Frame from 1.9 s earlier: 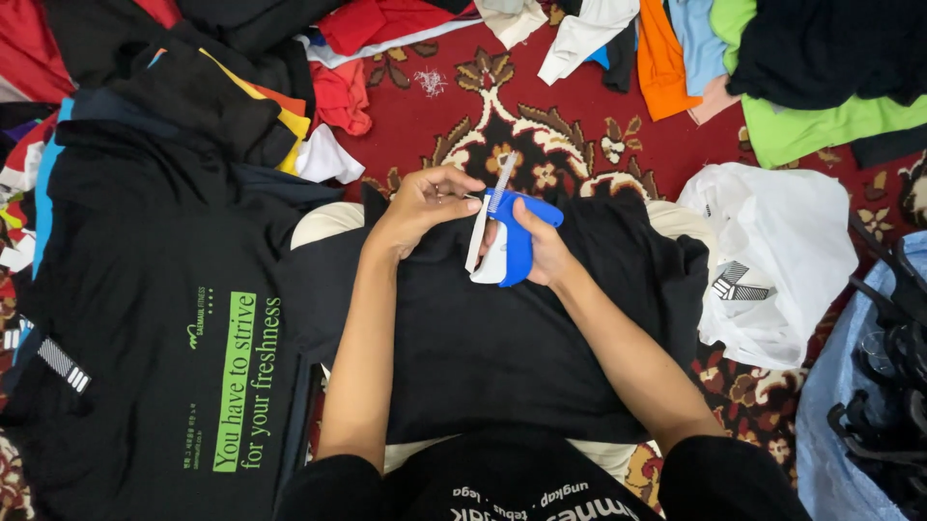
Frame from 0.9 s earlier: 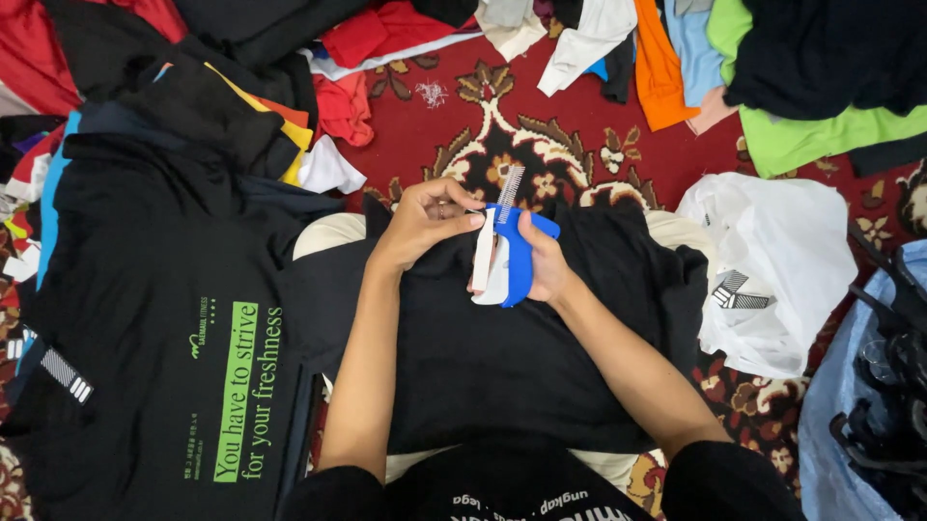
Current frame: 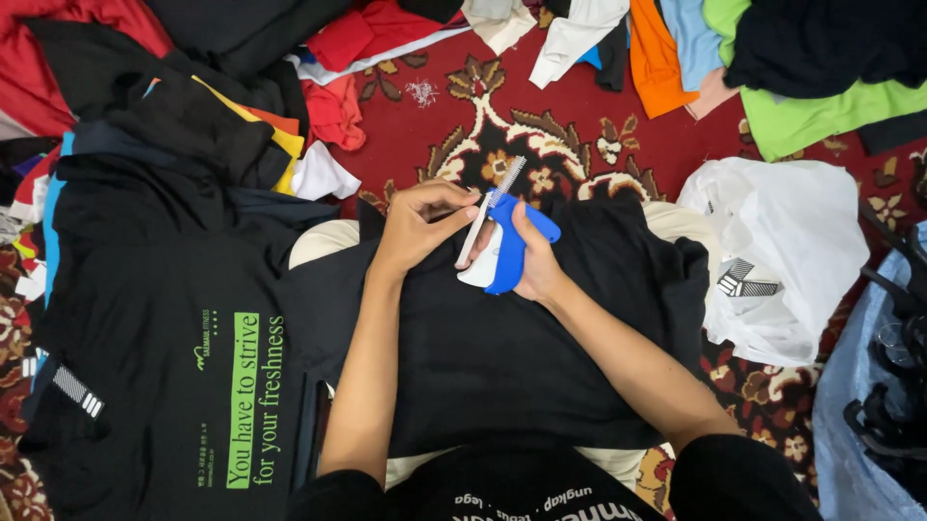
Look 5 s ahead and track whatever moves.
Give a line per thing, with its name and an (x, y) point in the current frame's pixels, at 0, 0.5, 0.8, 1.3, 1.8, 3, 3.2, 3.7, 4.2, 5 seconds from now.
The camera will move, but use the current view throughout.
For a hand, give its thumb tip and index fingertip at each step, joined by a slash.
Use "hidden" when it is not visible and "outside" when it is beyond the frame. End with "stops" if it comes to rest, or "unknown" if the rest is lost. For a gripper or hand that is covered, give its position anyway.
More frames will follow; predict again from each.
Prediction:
blue and white tagging gun: (508, 239) (508, 236) (504, 230) (502, 228) (500, 226) (572, 141) (540, 119) (533, 110) stops
black and white striped hang tag: (474, 232) (477, 228) (473, 218) (437, 207) (444, 225) (434, 226) (434, 225) (441, 221) (452, 222) (463, 221)
left hand: (479, 215)/(474, 200) (480, 210)/(477, 203) (474, 203)/(472, 187) (423, 179)/(432, 171) (454, 194)/(456, 181) (436, 196)/(437, 183) (438, 197)/(437, 182) (459, 197)/(452, 168) (447, 179)/(455, 161) (448, 176)/(450, 153)
right hand: (528, 197)/(483, 241) (520, 198)/(492, 246) (516, 192)/(476, 231) (499, 196)/(477, 227) (492, 190)/(474, 221) (526, 142)/(555, 138) (515, 158)/(553, 116) (486, 174)/(500, 139) (476, 193)/(482, 161) (473, 207)/(476, 178)

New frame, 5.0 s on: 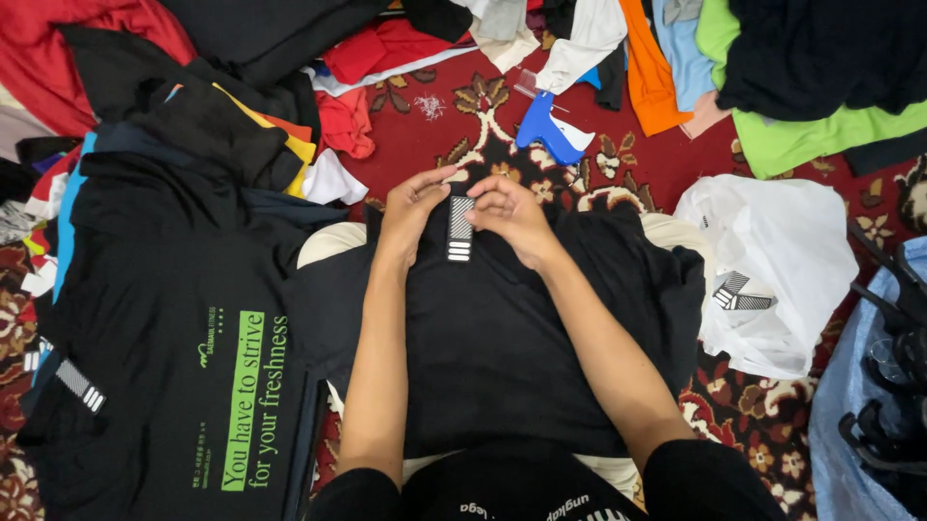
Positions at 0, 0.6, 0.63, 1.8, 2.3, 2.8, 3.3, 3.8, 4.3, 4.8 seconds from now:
plain black T-shirt: (495, 333) (488, 331) (489, 331) (477, 317) (453, 291) (448, 295) (454, 291) (458, 292) (430, 300) (274, 404)
black and white striped hang tag: (459, 229) (456, 237) (457, 238) (374, 184) (374, 184) (374, 184) (374, 184) (374, 184) (378, 194) hidden
left hand: (445, 187)/(448, 167) (448, 186)/(453, 170) (449, 187)/(454, 170) (299, 280)/(284, 254) (180, 248)/(179, 231) (313, 291)/(237, 288) (318, 311)/(310, 314) (284, 323)/(271, 310) (228, 335)/(260, 332) outside
right hand: (468, 218)/(471, 191) (467, 202)/(461, 174) (468, 207)/(463, 188) (573, 213)/(582, 209) (668, 153)/(674, 142) (585, 258)/(625, 218) (570, 311)/(613, 291) (661, 261)/(666, 253) (609, 289)/(603, 299) (531, 263)/(515, 254)

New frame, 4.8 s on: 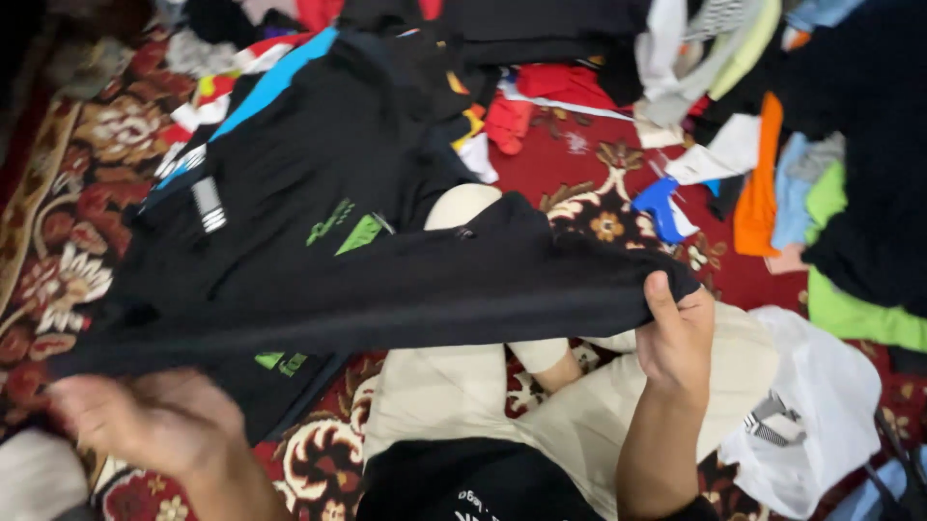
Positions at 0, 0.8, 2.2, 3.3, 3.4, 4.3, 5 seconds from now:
plain black T-shirt: (427, 289) (256, 338) (257, 244) (156, 223) (114, 204) (266, 249) (377, 142)
left hand: (71, 389)/(75, 344) outside (242, 384)/(253, 395) (27, 410)/(11, 413) outside (287, 415)/(278, 433) (494, 222)/(501, 215)
right hand: (659, 279)/(642, 270) (423, 168)/(415, 156) (365, 156)/(392, 136) (242, 64)/(240, 68) (206, 29)/(200, 35) (407, 190)/(410, 170) (503, 226)/(495, 218)

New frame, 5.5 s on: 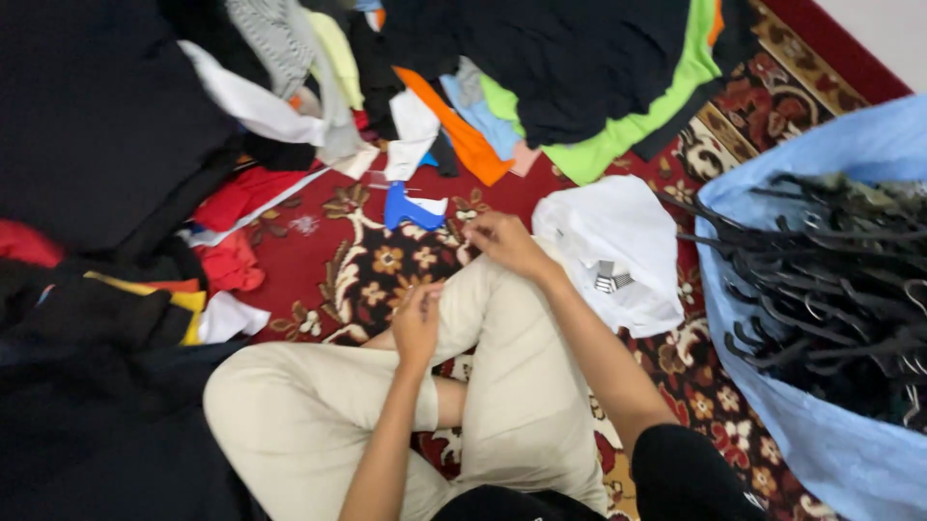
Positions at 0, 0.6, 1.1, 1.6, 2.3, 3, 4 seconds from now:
black IMAX Movies T-shirt: (565, 58) (565, 58) (584, 22) (558, 13) (429, 194) (342, 483) outside
left hand: (436, 296)/(442, 290) (436, 282)/(441, 278) (447, 238)/(454, 230) (410, 128)/(449, 126) (286, 272)/(330, 228) (175, 374)/(179, 361) outside
right hand: (470, 238)/(468, 235) (514, 158)/(522, 138) (557, 127)/(550, 119) (506, 181)/(477, 189) (457, 237)/(438, 227) (581, 226)/(556, 221) (644, 487)/(633, 466)

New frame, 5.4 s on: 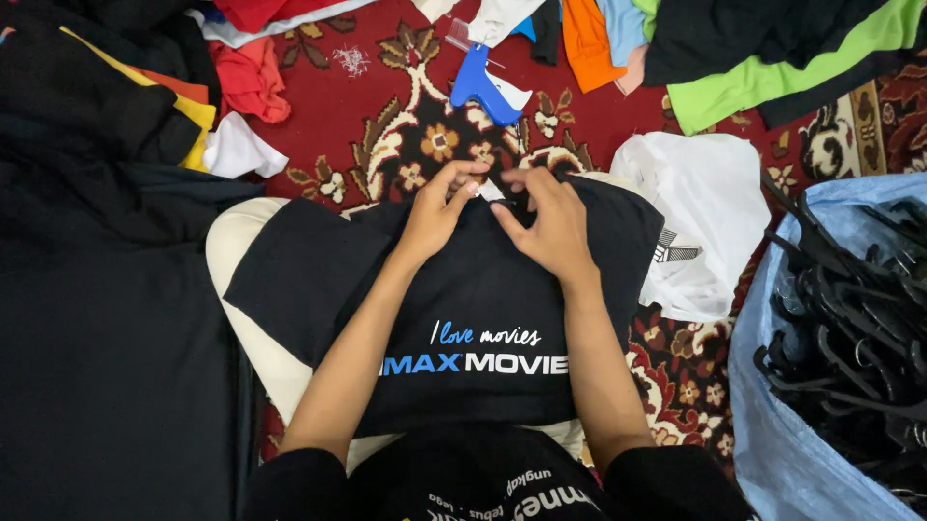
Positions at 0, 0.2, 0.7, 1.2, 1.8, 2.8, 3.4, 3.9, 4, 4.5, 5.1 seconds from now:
left hand: (479, 184)/(489, 168) (475, 185)/(487, 170) (494, 203)/(495, 192) (486, 197)/(482, 194) (482, 199)/(474, 193) (491, 207)/(490, 202) (487, 216)/(490, 197) (421, 206)/(432, 190) (426, 205)/(434, 181) (432, 198)/(432, 190) (436, 196)/(442, 169)
right hand: (495, 209)/(504, 185) (500, 204)/(500, 197) (502, 204)/(506, 208) (504, 203)/(503, 195) (508, 201)/(504, 200) (514, 209)/(509, 216) (489, 210)/(493, 170) (501, 199)/(505, 182) (488, 202)/(490, 180) (463, 191)/(464, 186) (449, 196)/(444, 190)

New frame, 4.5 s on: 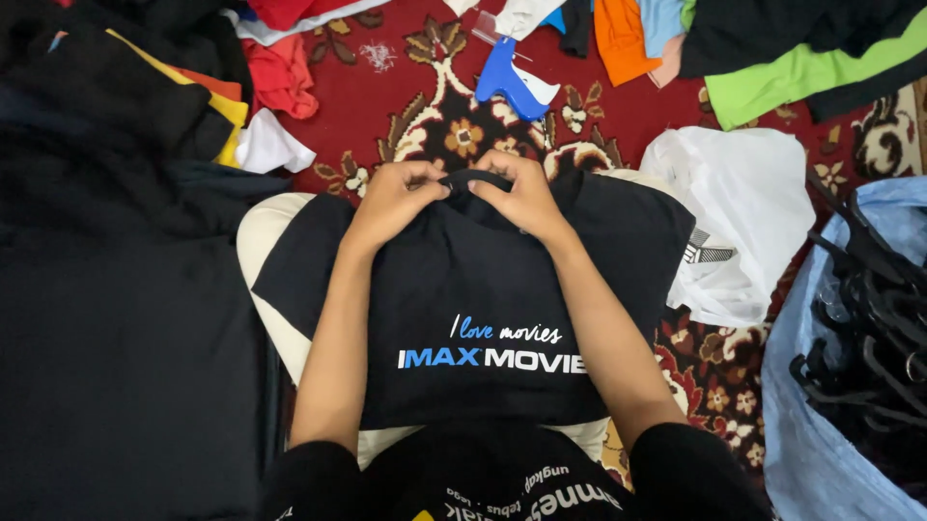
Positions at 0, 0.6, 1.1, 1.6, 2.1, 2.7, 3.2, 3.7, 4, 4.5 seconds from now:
black IMAX Movies T-shirt: (482, 304) (484, 307) (482, 307) (488, 297) (488, 297) (481, 290) (481, 280) stops
left hand: (442, 196)/(443, 189) (446, 194)/(452, 167) (444, 194)/(451, 181) (443, 173)/(448, 171) (366, 52)/(365, 56) (471, 195)/(461, 187) (430, 156)/(427, 155) (427, 157)/(423, 158) (429, 154)/(426, 159) (416, 149)/(406, 149)
right hand: (473, 188)/(474, 183) (457, 192)/(451, 186) (466, 176)/(468, 172) (454, 192)/(466, 138) (468, 203)/(463, 187) (465, 171)/(473, 167) (561, 168)/(577, 162) (580, 124)/(609, 145) (581, 120)/(611, 142) (693, 182)/(666, 206)

